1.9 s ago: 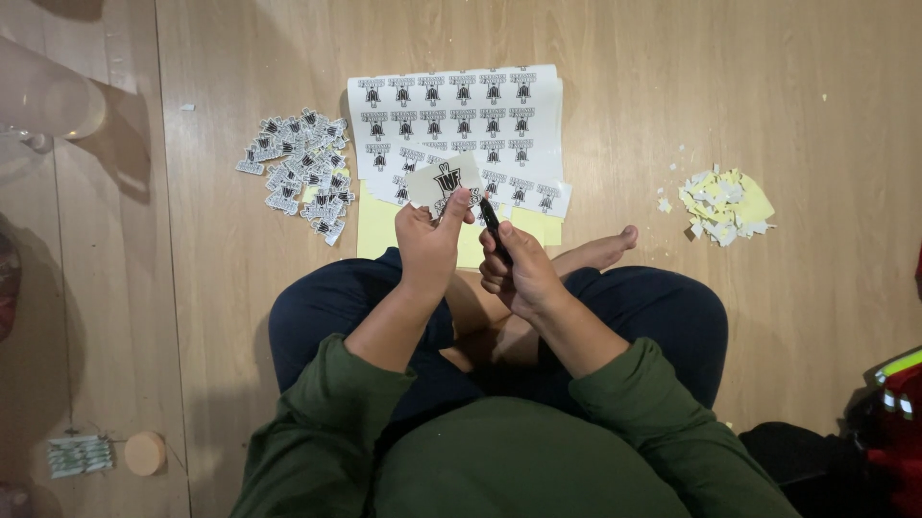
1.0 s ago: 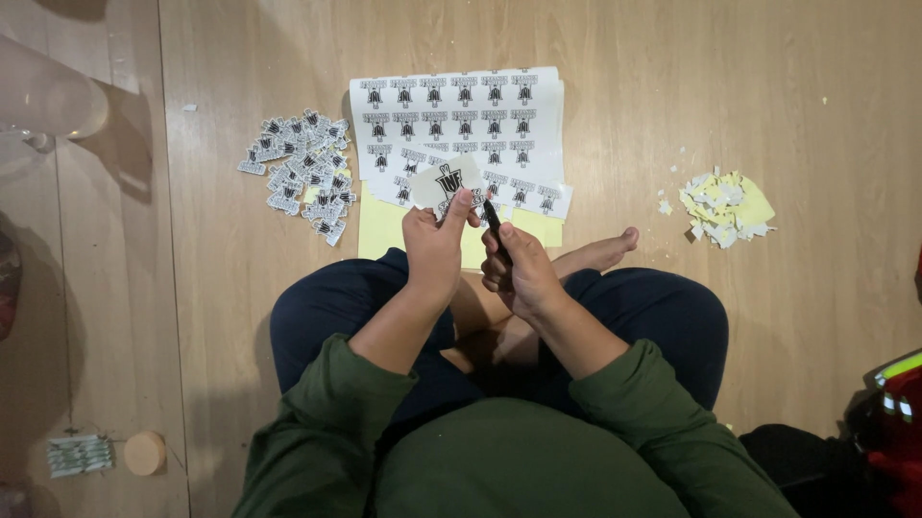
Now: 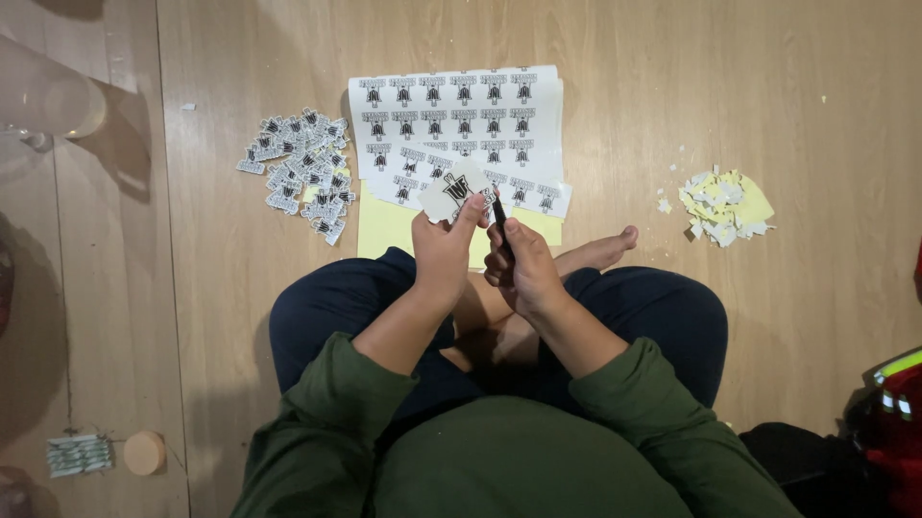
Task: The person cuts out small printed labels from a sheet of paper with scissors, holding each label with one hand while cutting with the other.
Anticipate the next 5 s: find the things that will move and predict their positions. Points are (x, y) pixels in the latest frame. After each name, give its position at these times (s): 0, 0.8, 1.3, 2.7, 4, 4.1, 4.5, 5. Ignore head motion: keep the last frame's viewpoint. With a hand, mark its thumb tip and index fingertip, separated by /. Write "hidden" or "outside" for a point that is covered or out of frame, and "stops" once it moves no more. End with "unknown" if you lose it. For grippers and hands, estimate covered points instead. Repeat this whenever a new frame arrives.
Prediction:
white label with black logo: (457, 193) (454, 182) (469, 164) (470, 168) (470, 171) (469, 170) (468, 168) (464, 176)
left hand: (481, 196)/(481, 211) (473, 193)/(459, 187) (473, 182)/(463, 194) (475, 186)/(458, 210) (473, 188)/(457, 209) (471, 188)/(457, 209) (473, 189)/(459, 210) (478, 180)/(461, 202)

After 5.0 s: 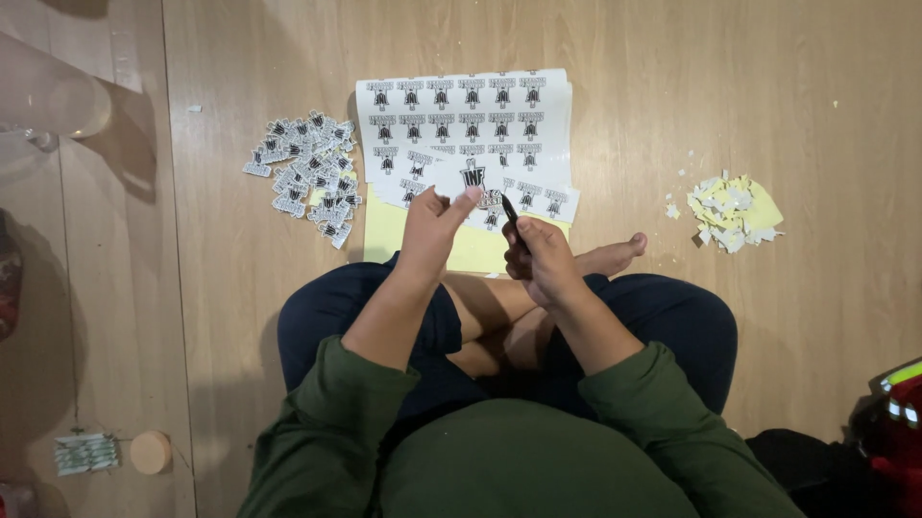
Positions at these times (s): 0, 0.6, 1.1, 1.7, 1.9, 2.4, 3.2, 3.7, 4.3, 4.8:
white label with black logo: (470, 180) (467, 196) (466, 199) (475, 204) (475, 204) (476, 205) (471, 200) (469, 189) stops
left hand: (484, 184)/(467, 205) (489, 213)/(480, 214) (491, 216)/(479, 214) (506, 213)/(491, 221) (504, 212)/(489, 219) (503, 214)/(493, 215) (496, 215)/(484, 197) (483, 211)/(477, 196) (483, 211)/(475, 204) (487, 214)/(470, 212)

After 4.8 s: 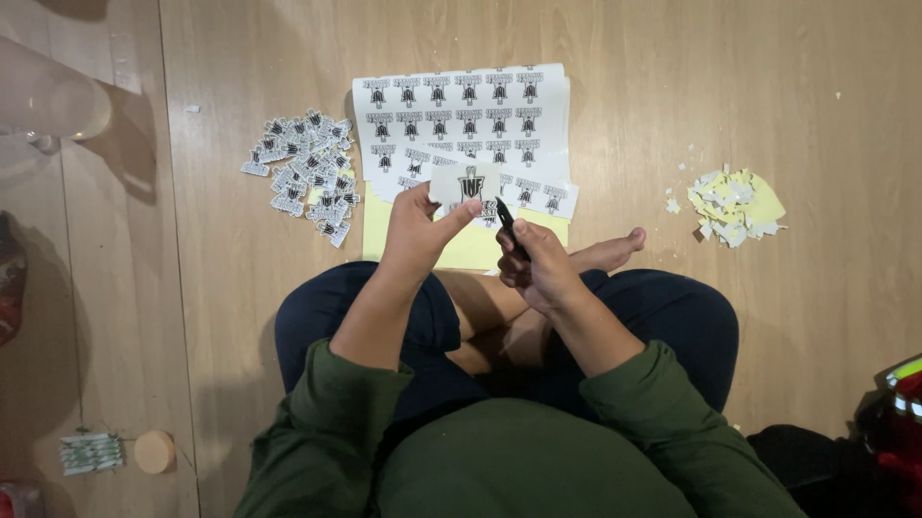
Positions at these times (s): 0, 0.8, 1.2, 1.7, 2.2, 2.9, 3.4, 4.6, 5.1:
white label with black logo: (467, 189) (492, 170) (491, 170) (491, 170) (490, 172) (490, 171) (489, 171) (486, 174) (482, 177)
left hand: (485, 211)/(468, 209) (484, 191)/(481, 208) (480, 191)/(478, 209) (479, 191)/(479, 210) (479, 193)/(479, 213) (479, 193)/(479, 213) (478, 192)/(478, 215) (475, 195)/(475, 218) (486, 206)/(478, 221)

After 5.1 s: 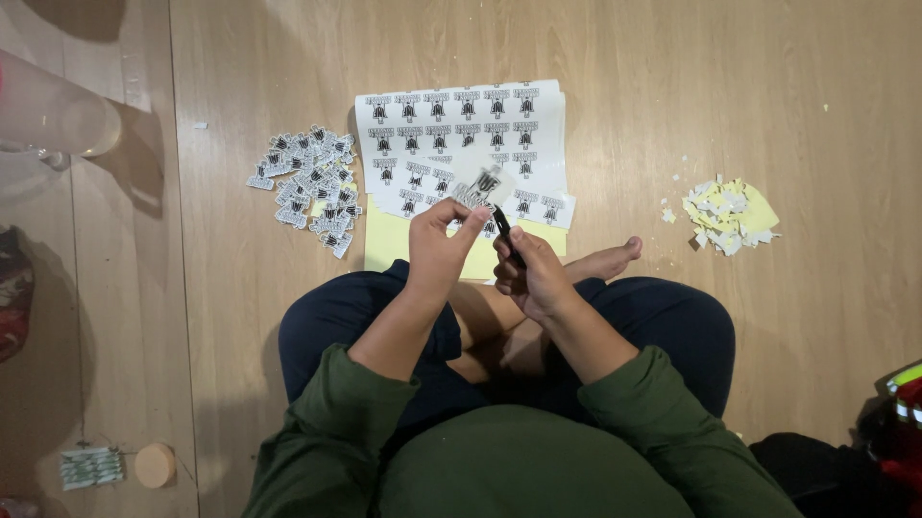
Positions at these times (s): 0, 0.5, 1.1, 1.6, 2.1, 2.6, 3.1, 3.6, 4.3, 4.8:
white label with black logo: (483, 186) (479, 194) (472, 200) (475, 203) (476, 206) (477, 203) (486, 188) stops
left hand: (486, 214)/(478, 228) (493, 221)/(489, 225) (483, 215)/(479, 220) (493, 220)/(485, 208) (495, 221)/(483, 213) (493, 217)/(484, 220) (500, 215)/(482, 231) (478, 207)/(471, 225) stops

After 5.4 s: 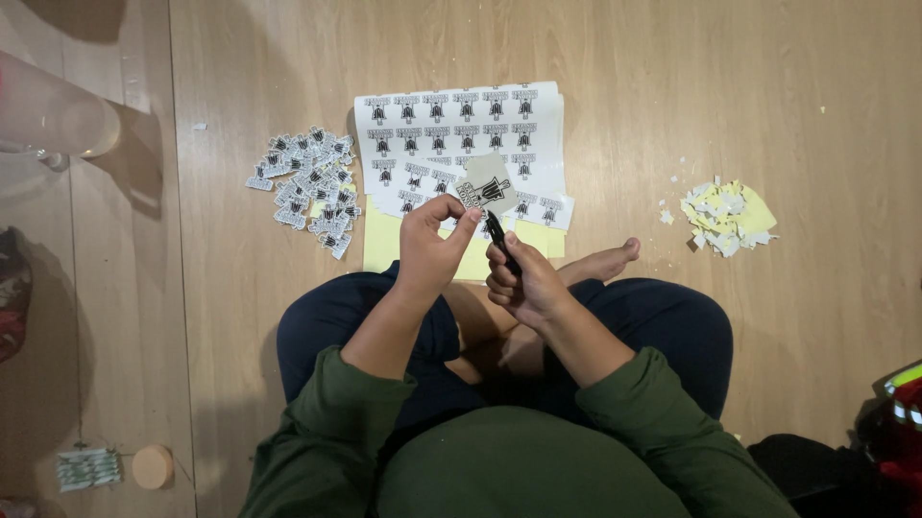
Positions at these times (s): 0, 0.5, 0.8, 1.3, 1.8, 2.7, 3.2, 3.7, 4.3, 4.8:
white label with black logo: (486, 189) (485, 190) (485, 190) (485, 189) (489, 189) (493, 193) (477, 209) stops
left hand: (478, 210)/(466, 227) (478, 209)/(465, 227) (477, 211)/(467, 229) (477, 211)/(467, 229) (480, 213)/(470, 230) (487, 216)/(478, 232) (487, 213)/(481, 207) (489, 222)/(482, 229) (486, 216)/(482, 220) (483, 212)/(481, 216)

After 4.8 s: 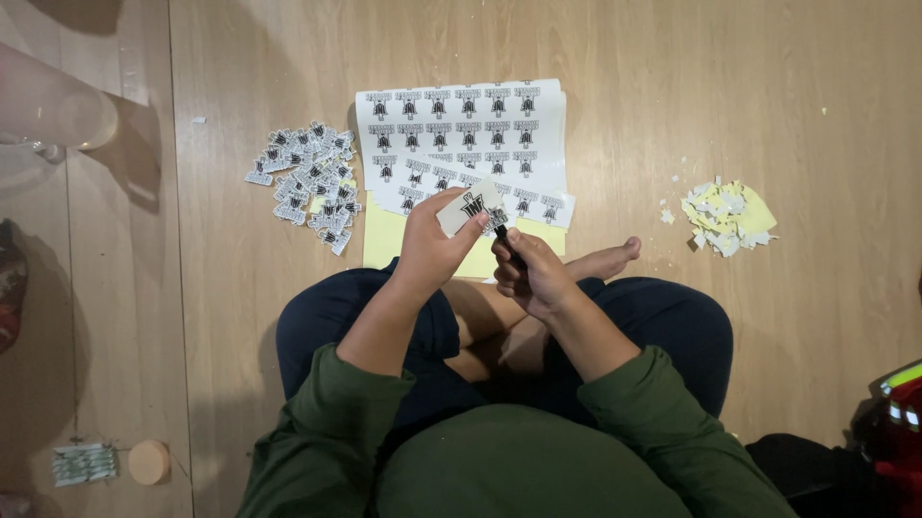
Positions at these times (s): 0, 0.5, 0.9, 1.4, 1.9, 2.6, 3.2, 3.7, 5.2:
white label with black logo: (471, 209) (472, 210) (471, 211) (475, 213) (474, 213) (476, 211) (480, 218) (491, 219) (503, 221)
small black scissors: (504, 236) (503, 237) (503, 237) (503, 237) (502, 237) (503, 236) (509, 241) (517, 245) (516, 258)
left hand: (483, 212)/(480, 216) (485, 221)/(484, 219) (483, 225)/(482, 223) (486, 220)/(485, 219) (485, 222)/(484, 224) (492, 225)/(489, 220) (496, 231)/(494, 224) (508, 224)/(499, 216) (505, 223)/(498, 232)

